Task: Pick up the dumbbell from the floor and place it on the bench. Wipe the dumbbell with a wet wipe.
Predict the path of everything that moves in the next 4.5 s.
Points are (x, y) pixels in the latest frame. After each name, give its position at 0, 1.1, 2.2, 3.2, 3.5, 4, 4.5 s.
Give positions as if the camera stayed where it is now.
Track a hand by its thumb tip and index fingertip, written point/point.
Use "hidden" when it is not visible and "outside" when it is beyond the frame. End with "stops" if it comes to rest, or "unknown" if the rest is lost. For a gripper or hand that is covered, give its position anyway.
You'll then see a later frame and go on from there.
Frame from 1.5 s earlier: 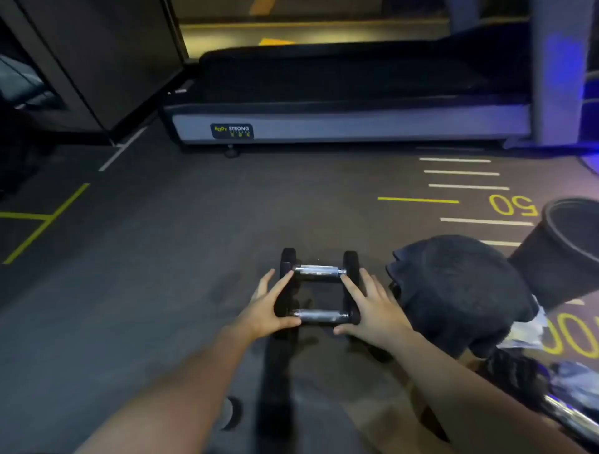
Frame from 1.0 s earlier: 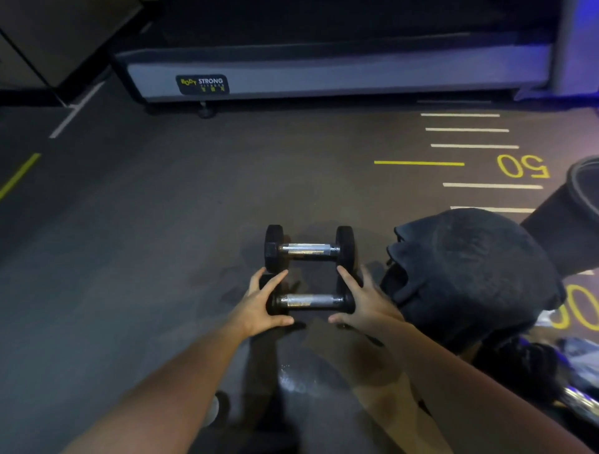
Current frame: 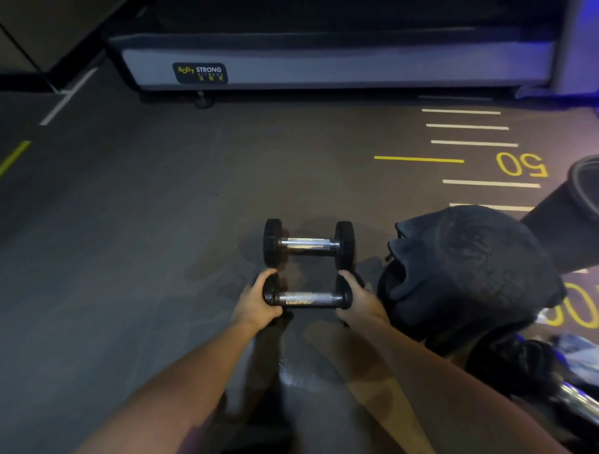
black dumbbell with chrome handle: (307, 299) (311, 324) (432, 234) (521, 215) (507, 221) (535, 223) (541, 230)
left hand: (277, 313)/(276, 271) (280, 333)/(276, 293) (330, 270)/(333, 136) (466, 216)/(480, 158) (451, 224)/(463, 165) (482, 217)/(503, 158) (488, 237)/(512, 163)
right hand: (339, 310)/(339, 270) (341, 332)/(352, 294) (539, 270)/outside (589, 241)/outside (569, 251)/outside (592, 258)/outside outside

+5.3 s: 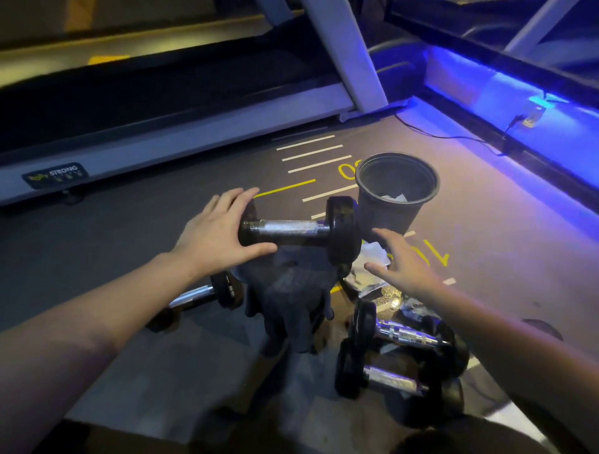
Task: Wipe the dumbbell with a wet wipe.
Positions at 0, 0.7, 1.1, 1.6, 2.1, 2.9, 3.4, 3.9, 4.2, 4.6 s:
black dumbbell with chrome handle: (290, 228) (294, 225) (293, 227) (288, 229) (276, 230) (281, 222) (282, 224) (282, 229) stops
white wet wipe: (373, 255) (373, 255) (374, 257) (390, 194) (279, 200) (260, 218) (263, 221) (263, 224) (264, 229) (265, 233)
left hand: (276, 245)/(257, 187) (273, 249)/(259, 188) (272, 252)/(259, 191) (270, 254)/(258, 189) (249, 264)/(240, 183) (243, 255)/(240, 186) (242, 257)/(241, 192) (240, 255)/(242, 196) stops
right hand: (366, 264)/(374, 230) (360, 283)/(360, 275) (368, 276)/(375, 255) (385, 227)/(394, 191) (281, 231)/(274, 193) (270, 221)/(258, 213) (253, 241)/(253, 206) (253, 241)/(257, 216) (249, 250)/(257, 221) (258, 234)/(257, 228)

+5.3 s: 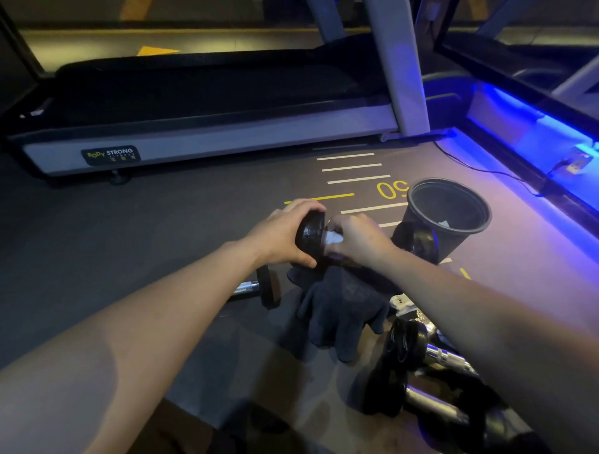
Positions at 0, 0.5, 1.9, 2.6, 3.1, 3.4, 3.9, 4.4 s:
white wet wipe: (333, 238) (336, 250) (331, 241) stops
right hand: (325, 251)/(330, 235) (321, 253)/(333, 246) (323, 252)/(333, 244) (328, 253)/(340, 247) (341, 253)/(343, 237) (343, 251)/(348, 238) (337, 253)/(344, 238) (336, 251)/(342, 239)

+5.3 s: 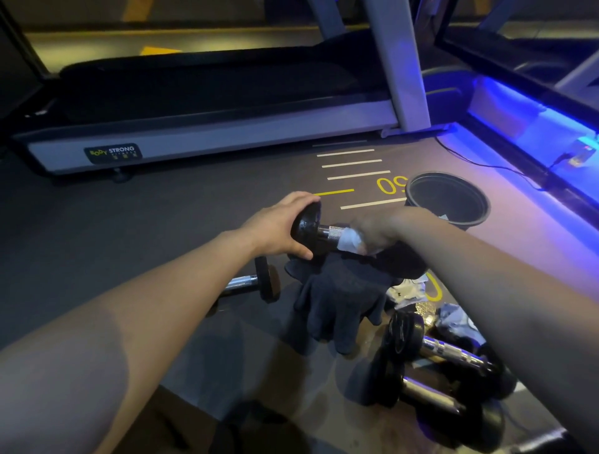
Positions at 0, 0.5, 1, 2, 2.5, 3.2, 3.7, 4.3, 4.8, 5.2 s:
white wet wipe: (350, 241) (351, 242) (353, 240) (360, 243) (373, 248) (383, 250) (380, 247) (384, 252) (383, 246) (383, 253)
right hand: (366, 252)/(366, 245) (372, 238)/(372, 234) (363, 250)/(367, 237) (362, 260)/(365, 229) (353, 242)/(361, 232) (381, 256)/(381, 242) (390, 257)/(398, 242) (384, 261)/(388, 245) (389, 258)/(396, 240) (385, 260)/(393, 243)

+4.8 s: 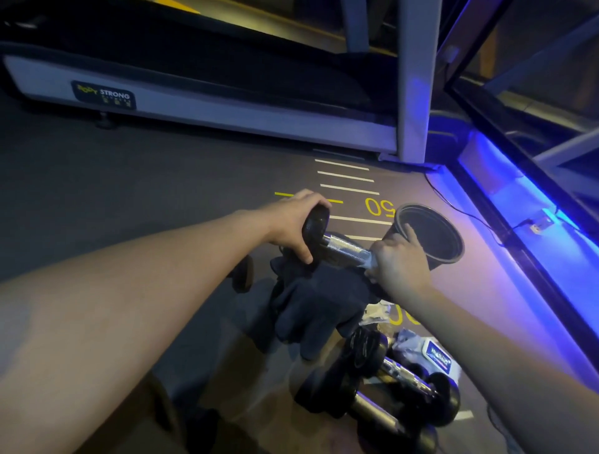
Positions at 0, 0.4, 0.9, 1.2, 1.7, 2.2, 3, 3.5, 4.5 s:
white wet wipe: (372, 263) (372, 270) (372, 271) (370, 265) (370, 270) (369, 268) (370, 269) (365, 263) (415, 238)
right hand: (375, 276)/(385, 261) (372, 277)/(384, 263) (370, 280)/(374, 264) (364, 274)/(374, 257) (367, 278)/(361, 248) (372, 281)/(382, 258) (369, 277)/(373, 261) (368, 274)/(381, 260) (425, 243)/(425, 227)

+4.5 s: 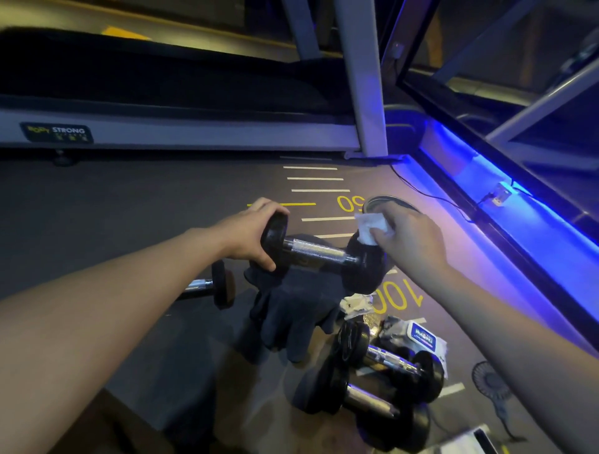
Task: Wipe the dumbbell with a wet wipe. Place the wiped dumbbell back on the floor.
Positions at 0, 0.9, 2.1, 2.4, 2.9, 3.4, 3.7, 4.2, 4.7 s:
black dumbbell with chrome handle: (317, 253) (318, 251) (317, 251) (317, 252) (302, 252) (188, 252) (157, 291) (178, 326) (183, 336)
white wet wipe: (372, 227) (377, 237) (380, 238) (384, 241) (370, 236) (266, 225) (226, 258) (233, 294) (236, 304)
left hand: (274, 270)/(286, 211) (289, 259)/(288, 212) (292, 249)/(287, 211) (285, 252)/(286, 212) (266, 254)/(266, 213) (141, 260)/(143, 214) (110, 309)/(112, 266) (143, 340)/(143, 304) (152, 351)/(146, 314)
right hand: (381, 231)/(379, 216) (344, 269)/(360, 228) (342, 264)/(367, 229) (349, 266)/(365, 235) (337, 263)/(351, 228) (231, 257)/(242, 221) (197, 293)/(205, 257) (208, 326)/(213, 294) (209, 334)/(222, 301)

